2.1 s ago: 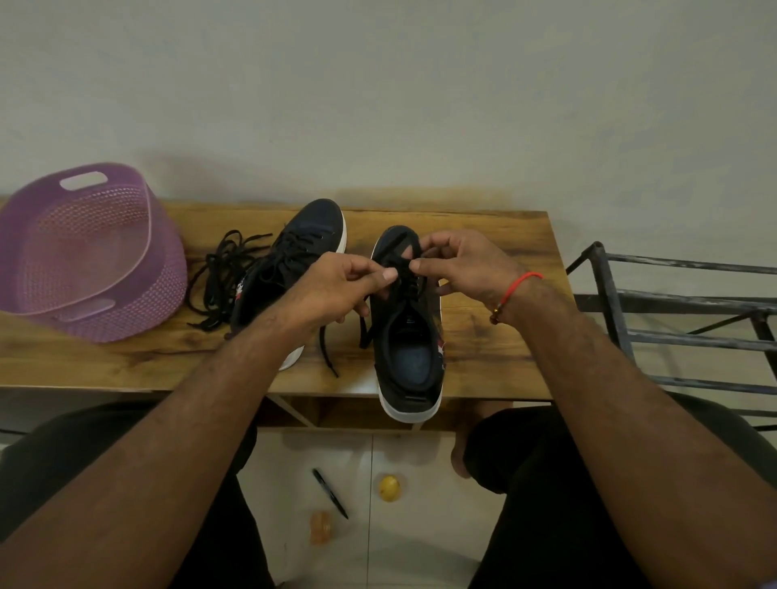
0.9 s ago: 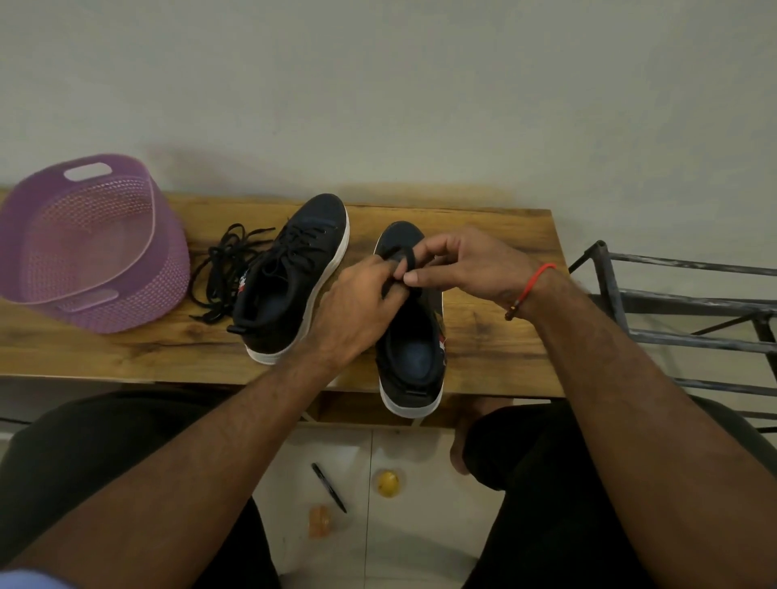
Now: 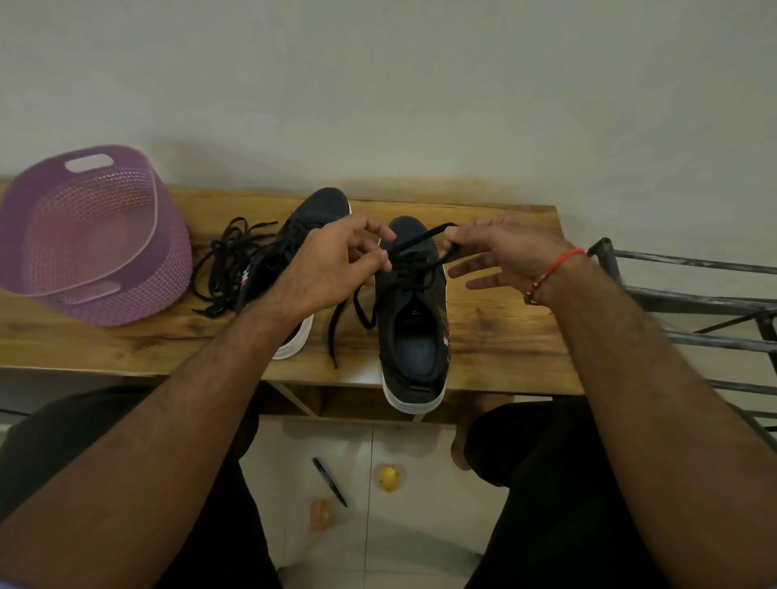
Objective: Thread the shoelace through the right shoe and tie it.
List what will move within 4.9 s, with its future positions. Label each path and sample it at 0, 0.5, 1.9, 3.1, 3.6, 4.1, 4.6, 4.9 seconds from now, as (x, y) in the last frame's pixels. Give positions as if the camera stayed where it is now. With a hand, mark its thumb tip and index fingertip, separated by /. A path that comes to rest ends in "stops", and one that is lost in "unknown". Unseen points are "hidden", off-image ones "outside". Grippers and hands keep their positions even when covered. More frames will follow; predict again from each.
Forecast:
black shoelace: (409, 260) (417, 263) (406, 262) (430, 282) (427, 292) stops
left hand: (384, 251)/(389, 240) (422, 278)/(415, 250) (352, 240)/(352, 237) (409, 281)/(404, 266) (404, 286)/(402, 280) (390, 242)/(370, 279) (399, 254)/(385, 259) (411, 280)/(405, 269)
right hand: (444, 232)/(442, 247) (424, 262)/(429, 262) (444, 269)/(452, 269) (568, 166)/(531, 186) (531, 174)/(505, 182) (529, 161)/(507, 191) (484, 185)/(468, 208) (457, 228)/(442, 246)

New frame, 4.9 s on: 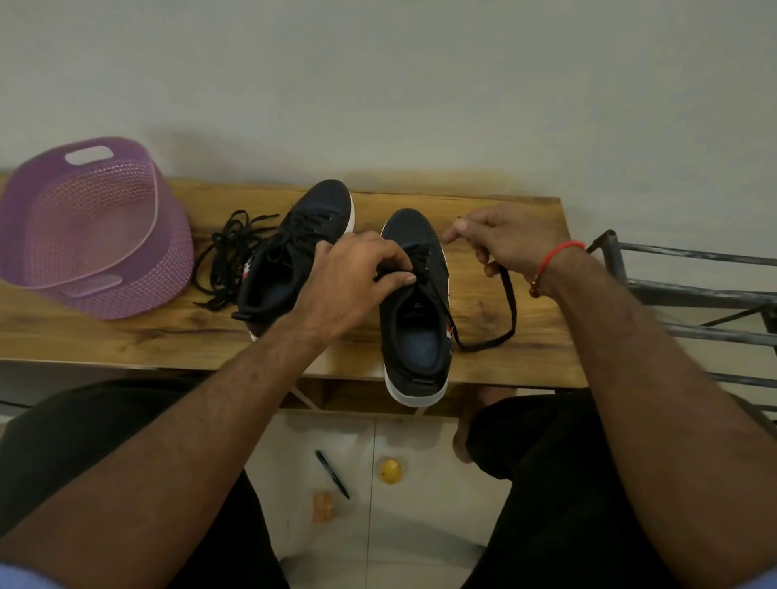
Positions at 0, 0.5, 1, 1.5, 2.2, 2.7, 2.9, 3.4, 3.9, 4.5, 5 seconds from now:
black shoelace: (427, 282) (419, 275) (416, 274) (427, 279) (417, 272) (412, 272) (414, 276) (417, 273) stops
left hand: (412, 273)/(407, 262) (402, 284)/(389, 280) (372, 285)/(364, 277) (421, 281)/(409, 273) (398, 254)/(388, 261) (344, 187)/(350, 193) (381, 286)/(391, 291) (409, 274)/(401, 247) (413, 275)/(404, 245) (414, 286)/(408, 242) (395, 294)/(387, 272)
right hand: (459, 220)/(444, 238) (433, 256)/(439, 255) (440, 263)/(432, 261) (434, 269)/(428, 272) (438, 245)/(433, 249) (431, 251)/(424, 254) (431, 263)/(421, 266) (428, 264)/(420, 265) (427, 263)/(419, 267) (426, 266)/(425, 268) (477, 229)/(482, 236)

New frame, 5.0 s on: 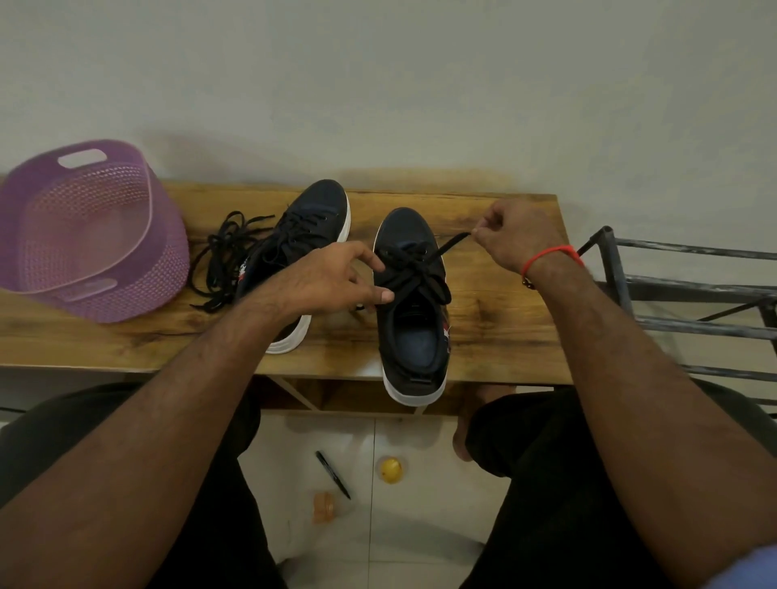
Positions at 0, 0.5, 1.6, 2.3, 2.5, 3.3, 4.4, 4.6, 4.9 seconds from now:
left hand: (392, 294)/(384, 272) (379, 267)/(375, 280) (334, 214)/(344, 187) (401, 251)/(399, 238) (410, 262)/(407, 253) (409, 277)/(402, 273) (389, 258)/(405, 236) (395, 261)/(415, 238) (399, 266)/(400, 255)
right hand: (474, 227)/(478, 234) (446, 233)/(453, 240) (431, 239)/(431, 244) (433, 233)/(432, 236) (437, 248)/(428, 249) (427, 264)/(422, 266) (455, 252)/(458, 253) (431, 259)/(443, 266) (417, 281)/(433, 282)

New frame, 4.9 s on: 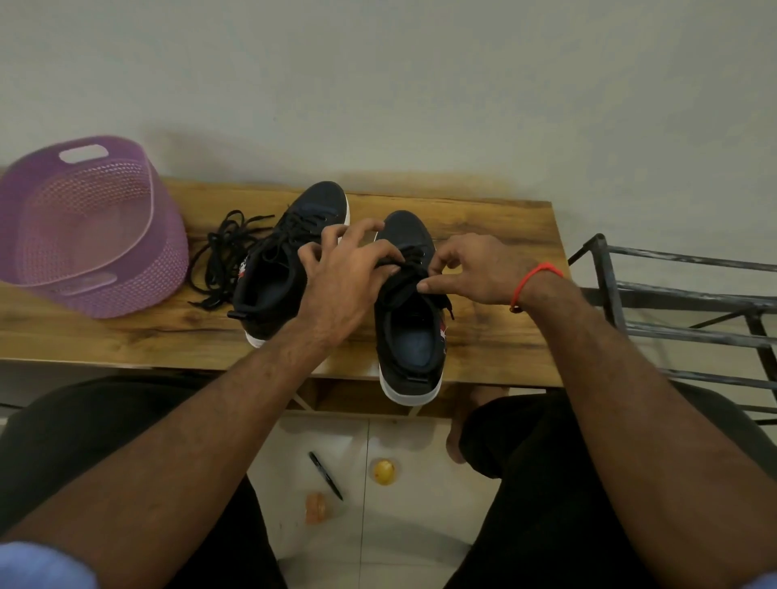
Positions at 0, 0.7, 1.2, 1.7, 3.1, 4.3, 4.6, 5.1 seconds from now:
black sneaker with white sole: (409, 307) (409, 307) (409, 307) (409, 307) (408, 304) (408, 261) (409, 253) (409, 248)
black sneaker with white sole: (283, 261) (283, 261) (283, 261) (283, 261) (297, 262) (343, 244) stops
black shoelace: (408, 277) (409, 284) (410, 283) (411, 277) (399, 216) stops
left hand: (398, 267)/(399, 257) (376, 275)/(376, 266) (392, 276)/(397, 268) (384, 280)/(382, 272) (326, 270)/(290, 216) (373, 276)/(326, 198) (367, 280)/(328, 202) (370, 282)/(331, 203)
right hand: (415, 282)/(430, 284) (445, 296)/(452, 293) (420, 284)/(428, 282) (430, 291)/(441, 290) (422, 329)/(402, 257) (413, 258)/(418, 215) (415, 246)/(420, 207) (418, 241)/(421, 204)

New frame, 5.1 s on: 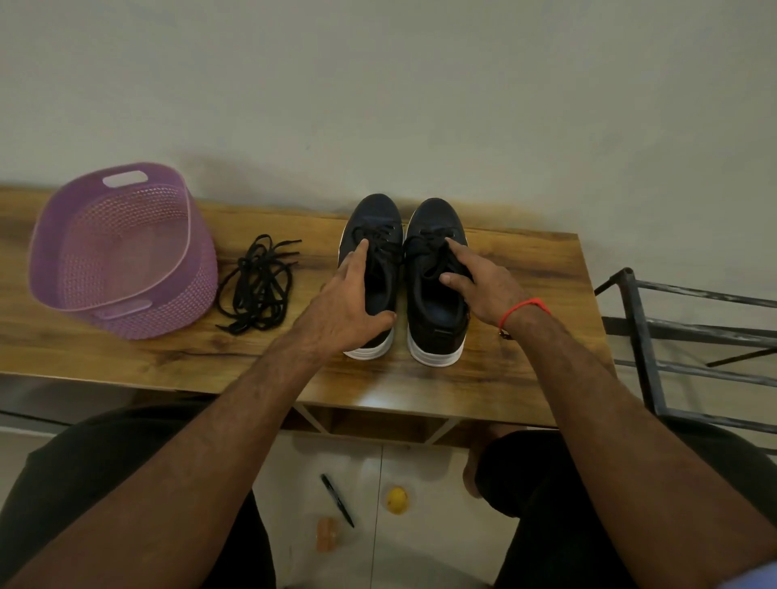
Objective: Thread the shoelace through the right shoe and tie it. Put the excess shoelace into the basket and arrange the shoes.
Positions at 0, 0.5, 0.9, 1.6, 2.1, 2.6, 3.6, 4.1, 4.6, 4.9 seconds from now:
black sneaker with white sole: (436, 281) (435, 280) (443, 256) stops
black sneaker with white sole: (371, 274) (362, 290) stops
bundle of black shoelaces: (257, 285) (257, 285) (253, 281) (248, 277) (245, 297) (170, 196) (149, 249) (141, 256) (130, 260) (130, 260)
left hand: (396, 314)/(361, 234) (385, 276)/(357, 221) (287, 261)/(281, 203) (143, 267)/(152, 201) (147, 258)/(149, 205) (26, 247)/(6, 181) (61, 263)/(26, 208) (28, 255)/(2, 202) (208, 238)/(160, 189) (299, 308)/(246, 243)
right hand: (445, 274)/(448, 237) (448, 267)/(448, 207) (389, 262)/(388, 208) (231, 290)/(257, 250) (259, 297)/(239, 289) (169, 174)/(144, 149) (138, 267)/(149, 263) (113, 231)/(107, 236) (225, 230)/(202, 192) (324, 295)/(290, 243)

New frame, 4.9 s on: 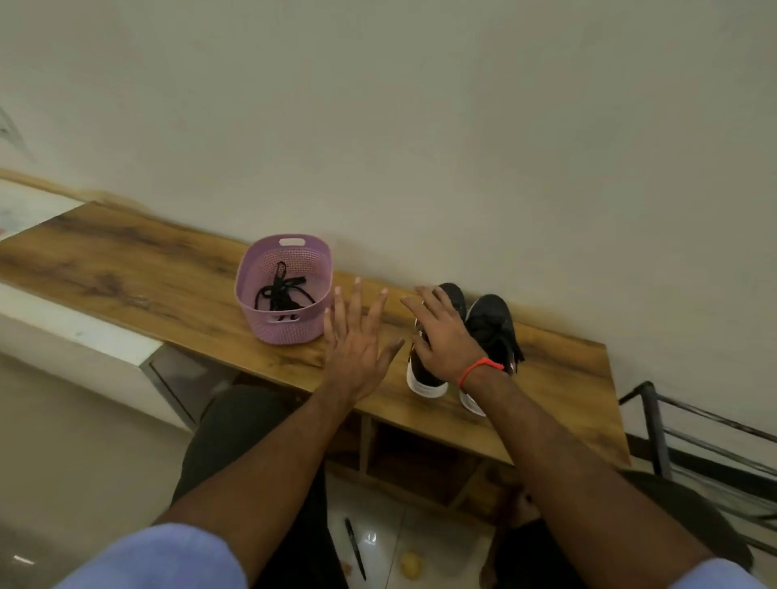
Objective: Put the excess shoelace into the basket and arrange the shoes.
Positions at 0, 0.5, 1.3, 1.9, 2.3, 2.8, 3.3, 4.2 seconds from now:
small yellow ball: (410, 563) (410, 563) (410, 563) (410, 563) (410, 563) (407, 557) (402, 552) (312, 309)
left hand: (402, 338)/(380, 292) (435, 365)/(421, 316) (408, 390)/(402, 372) (394, 433)/(387, 416) (360, 473)/(349, 474) (359, 515)/(357, 506) (356, 505)/(355, 492) (271, 352)/(263, 335)
right hand: (419, 334)/(406, 297) (473, 368)/(465, 327) (440, 375)/(424, 362) (419, 432)/(407, 424) (410, 499)/(398, 492) (405, 552)/(410, 532) (402, 558)/(400, 545) (296, 323)/(298, 299)

